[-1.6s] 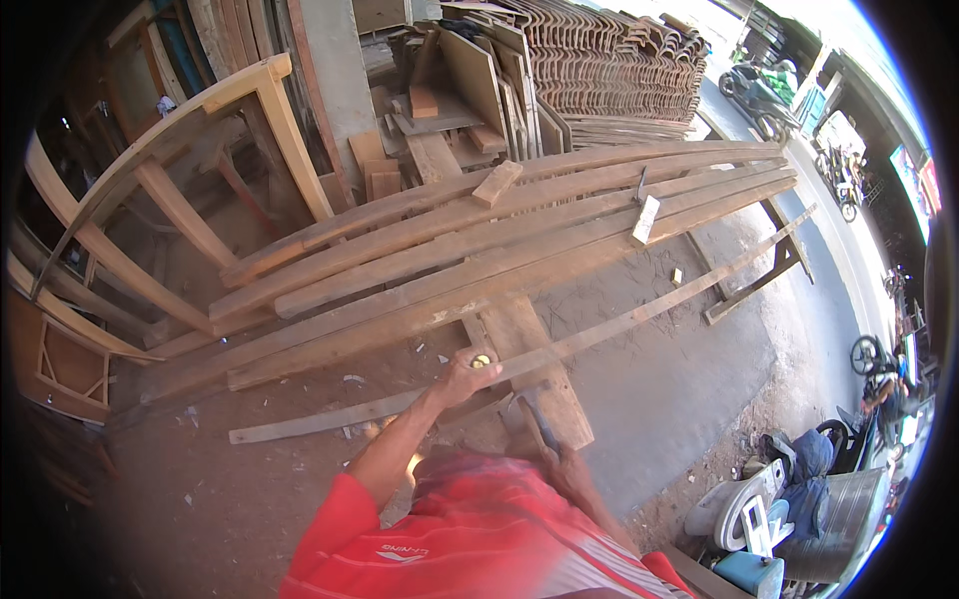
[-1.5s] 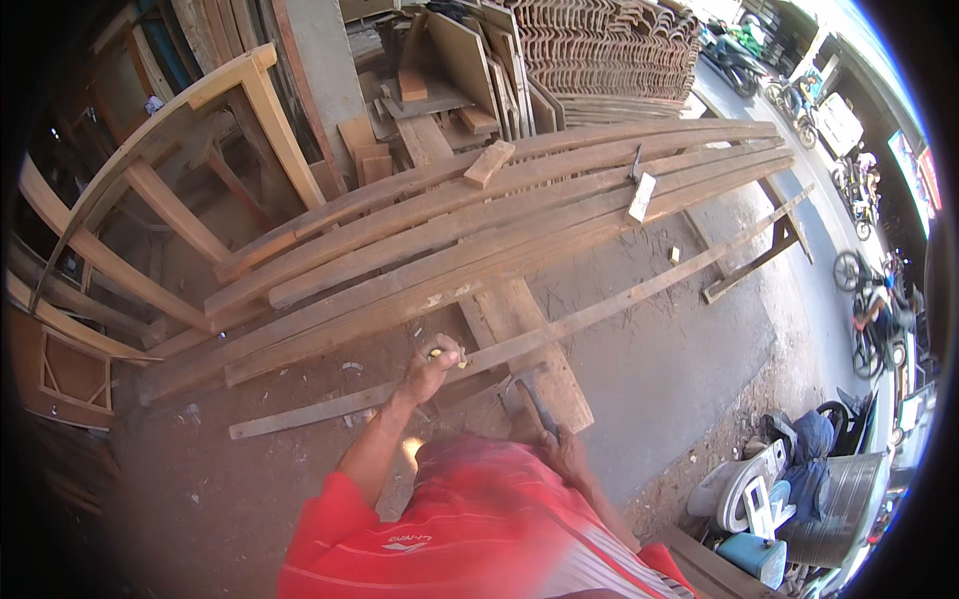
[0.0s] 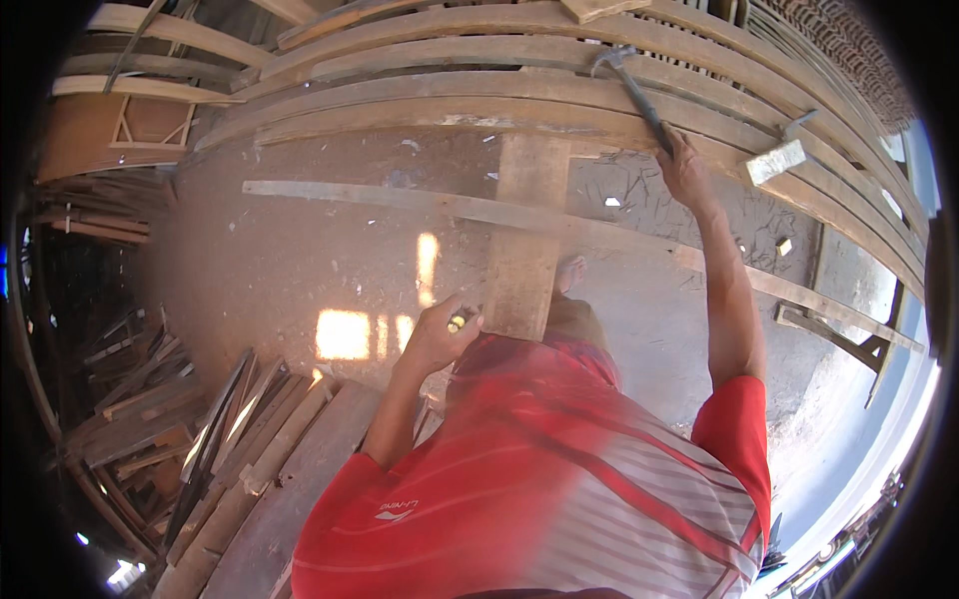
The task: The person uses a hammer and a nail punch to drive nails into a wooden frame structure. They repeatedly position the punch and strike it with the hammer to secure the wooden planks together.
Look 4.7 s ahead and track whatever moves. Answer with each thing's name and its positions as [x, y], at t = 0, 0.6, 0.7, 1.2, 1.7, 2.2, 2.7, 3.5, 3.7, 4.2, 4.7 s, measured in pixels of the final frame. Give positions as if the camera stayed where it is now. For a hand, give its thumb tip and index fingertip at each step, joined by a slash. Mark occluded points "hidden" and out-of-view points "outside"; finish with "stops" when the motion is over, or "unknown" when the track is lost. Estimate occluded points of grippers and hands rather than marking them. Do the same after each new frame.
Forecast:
claw hammer with dark handle: [638, 99] [652, 122] stops
small yellow-tipped nail punch: [458, 320] [477, 347] [479, 348] [581, 266] [567, 252] [568, 243] [607, 215] [662, 230] [680, 236] hidden hidden
whitish wooden block: [775, 162] [781, 154] [780, 154] [701, 101] stops
metal pincers: [796, 124] [796, 124] [796, 124] [796, 124] [785, 104] [838, 156] [904, 140] [696, 184] [720, 180] [748, 183] [732, 182]
left hand: [480, 321]/[472, 316] [497, 349]/[487, 343] [498, 347]/[488, 341] [603, 265]/[586, 252] [586, 248]/[572, 243] [586, 244]/[576, 244] [630, 218]/[622, 197] [640, 175]/[640, 168] [690, 173]/[690, 172] [719, 170]/[715, 164] [707, 173]/[705, 164]
right hand: [661, 152]/[667, 124] [733, 145]/[774, 156] [736, 150]/[775, 157] [729, 127]/[749, 112] [758, 113]/[772, 108] [827, 136]/[826, 136] unknown

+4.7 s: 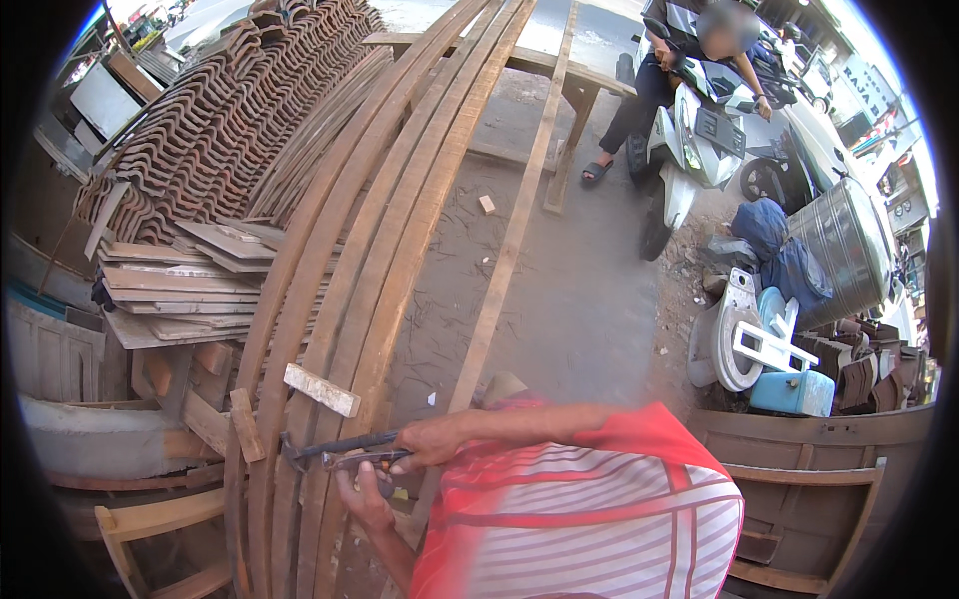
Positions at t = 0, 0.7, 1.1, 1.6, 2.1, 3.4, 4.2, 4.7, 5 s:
metal pincers: [364, 458] [670, 309] [696, 294] [529, 411] [516, 406] hidden [420, 229] [387, 484] [389, 464]
left hand: [362, 464]/[358, 452] [482, 357]/[475, 334] [486, 356]/[474, 334] [460, 422]/[429, 395] [458, 431]/[435, 412] [460, 414]/[433, 399] [419, 563]/[422, 561] [393, 476]/[372, 478] [403, 454]/[392, 454]
right hand: [400, 473]/[401, 467] [668, 313]/[647, 312] [683, 304]/[664, 316] [512, 412]/[513, 431] [502, 421]/[501, 437] [506, 336]/[504, 337] [432, 260]/[430, 250] [393, 458]/[382, 461] [395, 445]/[386, 446]

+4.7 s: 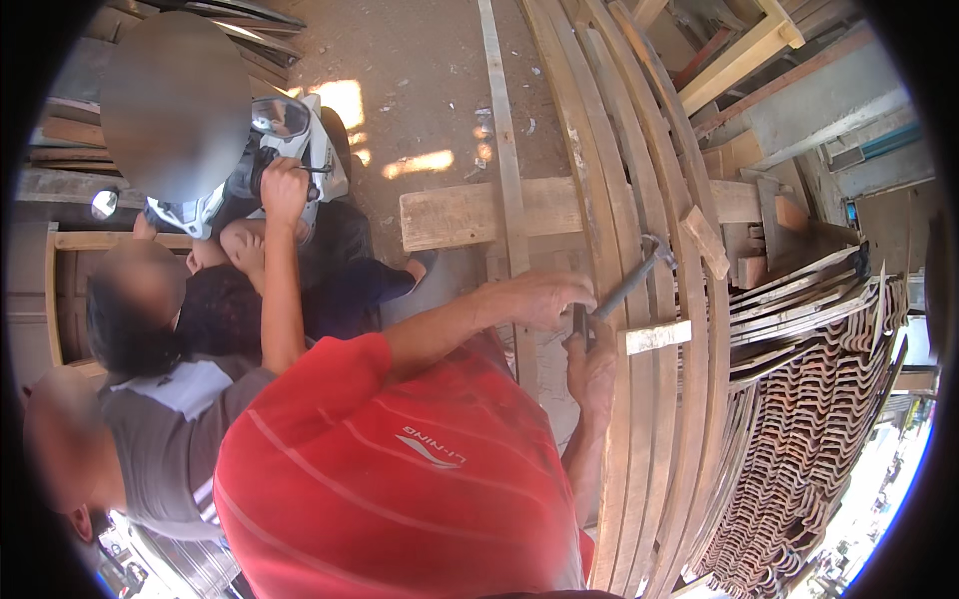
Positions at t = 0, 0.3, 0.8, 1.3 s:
metal pincers: [581, 325] [585, 346] [565, 324] [538, 306]
left hand: [570, 317]/[590, 303] [567, 341]/[577, 332] [557, 315]/[560, 297] [531, 284]/[526, 273]
right hand: [578, 338]/[584, 322] [582, 356]/[588, 343] [579, 338]/[577, 336] [550, 319]/[553, 319]

